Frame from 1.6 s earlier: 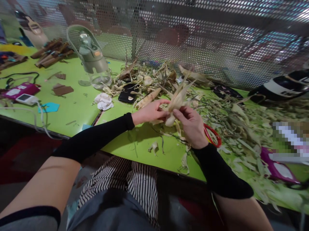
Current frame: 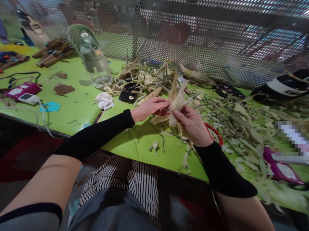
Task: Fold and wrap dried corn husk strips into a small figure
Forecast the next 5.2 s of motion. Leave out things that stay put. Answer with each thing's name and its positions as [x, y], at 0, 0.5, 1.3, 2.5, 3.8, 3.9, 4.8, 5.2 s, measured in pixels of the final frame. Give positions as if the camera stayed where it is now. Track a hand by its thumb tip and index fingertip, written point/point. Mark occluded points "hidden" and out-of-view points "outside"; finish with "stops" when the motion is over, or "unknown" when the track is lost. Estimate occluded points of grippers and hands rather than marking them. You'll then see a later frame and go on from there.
folded corn husk figure: [175, 107] [176, 105] [167, 100] [175, 107] [174, 107] [173, 107] [171, 100] [165, 97]
pale corn husk strip: hidden [180, 99] [198, 102] [183, 106] hidden hidden hidden hidden
left hand: [170, 103]/[170, 106] [174, 107]/[172, 108] [165, 98]/[163, 100] [167, 111]/[172, 104] [170, 108]/[168, 113] [169, 108]/[168, 114] [168, 101]/[167, 99] [163, 96]/[163, 93]
right hand: [171, 110]/[172, 110] [172, 110]/[172, 110] [194, 102]/[195, 102] [172, 110]/[177, 107] [170, 112]/[170, 112] [171, 111]/[170, 114] [165, 114]/[171, 110] [168, 112]/[173, 107]

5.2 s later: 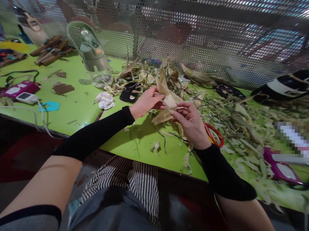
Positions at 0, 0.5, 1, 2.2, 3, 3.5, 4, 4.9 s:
folded corn husk figure: [167, 97] [168, 97] [174, 109] [173, 110] [175, 111] [173, 108] [167, 111] [177, 111]
left hand: [164, 96]/[164, 93] [166, 98]/[165, 96] [170, 114]/[170, 112] [169, 114]/[165, 115] [172, 115]/[166, 115] [169, 108]/[167, 109] [171, 108]/[168, 109] [180, 118]/[172, 116]
right hand: [169, 112]/[175, 108] [170, 112]/[176, 116] [171, 110]/[176, 112] [172, 114]/[177, 117] [171, 116]/[172, 117] [176, 109]/[176, 115] [187, 113]/[182, 114] [175, 114]/[175, 113]

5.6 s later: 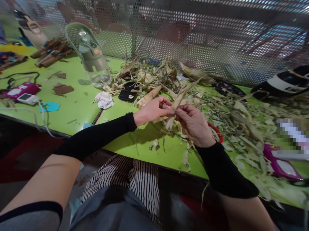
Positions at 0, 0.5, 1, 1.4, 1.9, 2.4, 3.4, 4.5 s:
folded corn husk figure: [174, 108] [168, 105] [170, 101] [165, 104] [165, 102] [166, 99] [166, 100] [159, 94]
left hand: [177, 113]/[170, 106] [173, 108]/[164, 107] [178, 108]/[181, 112] [168, 100]/[174, 104] [171, 99]/[177, 106] [171, 102]/[175, 107] [172, 106]/[174, 109] [163, 96]/[168, 98]
right hand: [173, 108]/[177, 111] [169, 110]/[170, 109] [166, 114]/[166, 118] [171, 107]/[169, 111] [168, 112]/[169, 115] [165, 115]/[169, 117] [167, 112]/[172, 114] [187, 119]/[188, 122]

